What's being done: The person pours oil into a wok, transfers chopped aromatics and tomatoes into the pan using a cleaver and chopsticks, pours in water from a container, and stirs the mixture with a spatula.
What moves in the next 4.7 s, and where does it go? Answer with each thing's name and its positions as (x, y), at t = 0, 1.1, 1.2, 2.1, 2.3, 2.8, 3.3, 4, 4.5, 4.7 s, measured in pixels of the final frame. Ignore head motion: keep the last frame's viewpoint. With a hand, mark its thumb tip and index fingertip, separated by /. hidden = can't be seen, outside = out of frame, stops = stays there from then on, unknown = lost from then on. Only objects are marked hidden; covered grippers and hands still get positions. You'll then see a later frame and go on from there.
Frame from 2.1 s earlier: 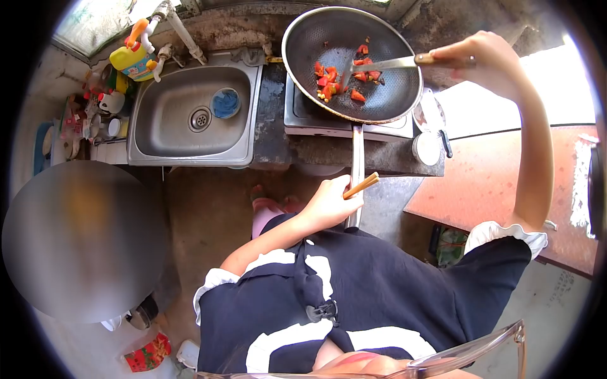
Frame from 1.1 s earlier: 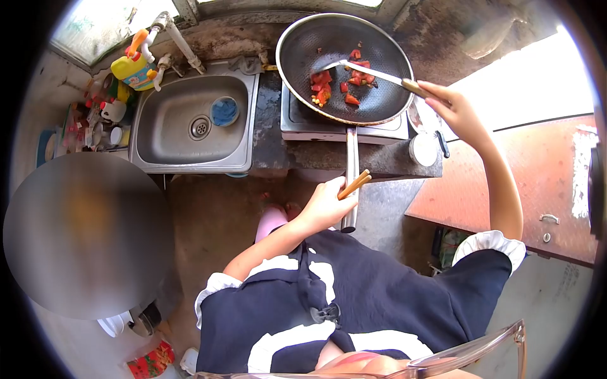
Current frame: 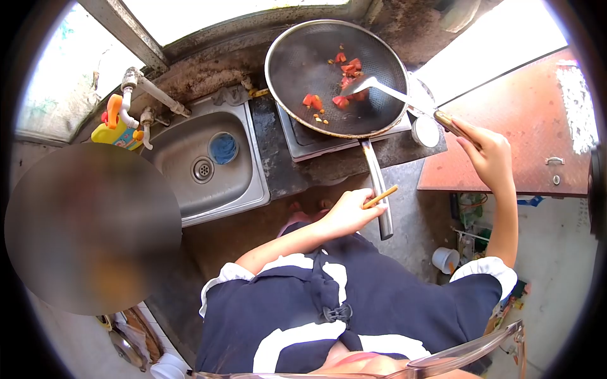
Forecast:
metal spatula with wooden handle: (408, 99) (415, 81) (405, 74) (395, 107) (416, 119) (375, 115) stops
pair of wooden chopsticks: (376, 200) (361, 200) (359, 206) (352, 226) (325, 257) (246, 351) outside outside (166, 378) (163, 370)
white plastic bucket: (169, 368) (169, 368) (169, 368) (169, 368) (169, 368) (169, 368) (169, 368) (170, 367) (179, 362) (183, 356)
left hand: (386, 207)/(374, 208) (378, 196)/(372, 190) (375, 199)/(373, 194) (371, 225)/(362, 219) (343, 253)/(337, 249) (251, 350)/(256, 349) outside outside (169, 378)/(168, 376) (167, 371)/(165, 367)
right hand: (460, 138)/(457, 117) (444, 103)/(439, 86) (432, 96)/(428, 81) (437, 125)/(429, 111) (456, 135)/(448, 120) (423, 122)/(428, 114) (172, 352)/(167, 348) (159, 372)/(159, 367) (176, 369)/(175, 365) (183, 370)/(183, 364)

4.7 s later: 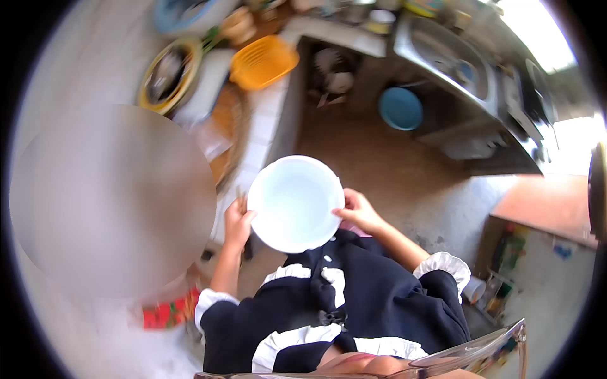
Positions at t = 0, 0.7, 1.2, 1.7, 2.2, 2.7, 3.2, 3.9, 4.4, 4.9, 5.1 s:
pair of wooden chopsticks: (241, 207) (492, 68) (540, 47) (543, 46) (547, 47) (543, 43) (541, 39) (522, 37) (504, 89) (452, 95) (434, 91)
white plastic bucket: (295, 204) (507, 110) (545, 81) (549, 75) (551, 76) (549, 75) (549, 72) (534, 82) (518, 123) (488, 130) (474, 131)
left hand: (254, 210)/(254, 203) (498, 73)/(493, 77) (543, 51)/(539, 56) (548, 51)/(541, 52) (550, 52)/(544, 54) (548, 50)/(541, 51) (547, 46)/(540, 48) (527, 43)/(521, 49) (508, 82)/(503, 94) (462, 87)/(453, 93) (448, 98)/(437, 102)
right hand: (332, 211)/(332, 202) (529, 140)/(523, 136) (558, 106)/(553, 104) (561, 98)/(555, 96) (563, 98)/(557, 97) (562, 98)/(556, 96) (561, 97)/(555, 96) (550, 113)/(544, 110) (538, 149)/(530, 144) (520, 156)/(513, 150) (506, 157)/(502, 150)

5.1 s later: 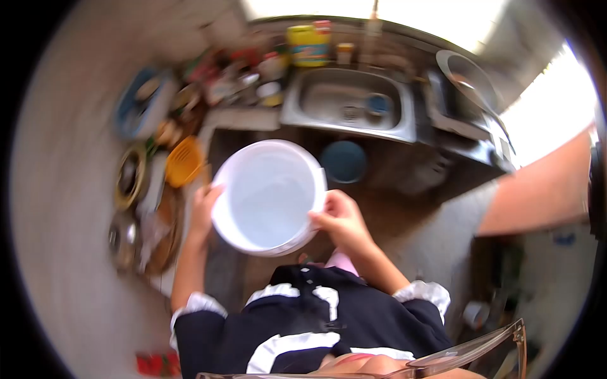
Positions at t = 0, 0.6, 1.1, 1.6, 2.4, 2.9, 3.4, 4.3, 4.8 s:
metal spatula with wooden handle: (482, 101) (482, 101) (482, 101) (482, 101) (482, 101) (488, 107) (506, 108) (510, 104) (501, 104)
pair of wooden chopsticks: (207, 185) (169, 290) (150, 309) (146, 304) (413, 166) (487, 136) stops
white plastic bucket: (269, 198) (192, 267) (163, 289) (155, 285) (182, 272) stops
left hand: (220, 185)/(226, 187) (171, 287)/(177, 290) (150, 306)/(156, 308) (147, 303)/(143, 306) (422, 165)/(420, 171) (494, 140)/(493, 143) stops
right hand: (310, 212)/(316, 203) (196, 259)/(197, 252) (162, 278)/(163, 273) (154, 269)/(160, 261) (499, 175)/(501, 170) (502, 129)/(506, 130) (525, 127)/(529, 130) (531, 119)/(531, 120) (523, 118)/(522, 111)

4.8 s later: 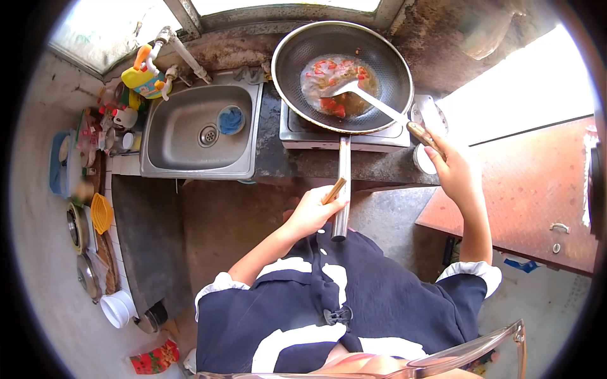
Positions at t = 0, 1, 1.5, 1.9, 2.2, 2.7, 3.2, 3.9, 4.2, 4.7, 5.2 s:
metal spatula with wooden handle: (387, 110) (354, 78) (323, 67) (283, 81) (341, 82) (377, 98) (363, 88) (354, 76) (347, 80) (354, 95) (338, 103)
right hand: (430, 149)/(432, 130) (405, 82)/(424, 94) (357, 54)/(382, 50) (334, 103)/(333, 99) (406, 104)/(416, 99) (450, 122)/(458, 121) (433, 102)/(447, 101) (413, 77)/(418, 64) (418, 98)/(423, 85) (429, 142)/(425, 113) (423, 151)/(401, 121)

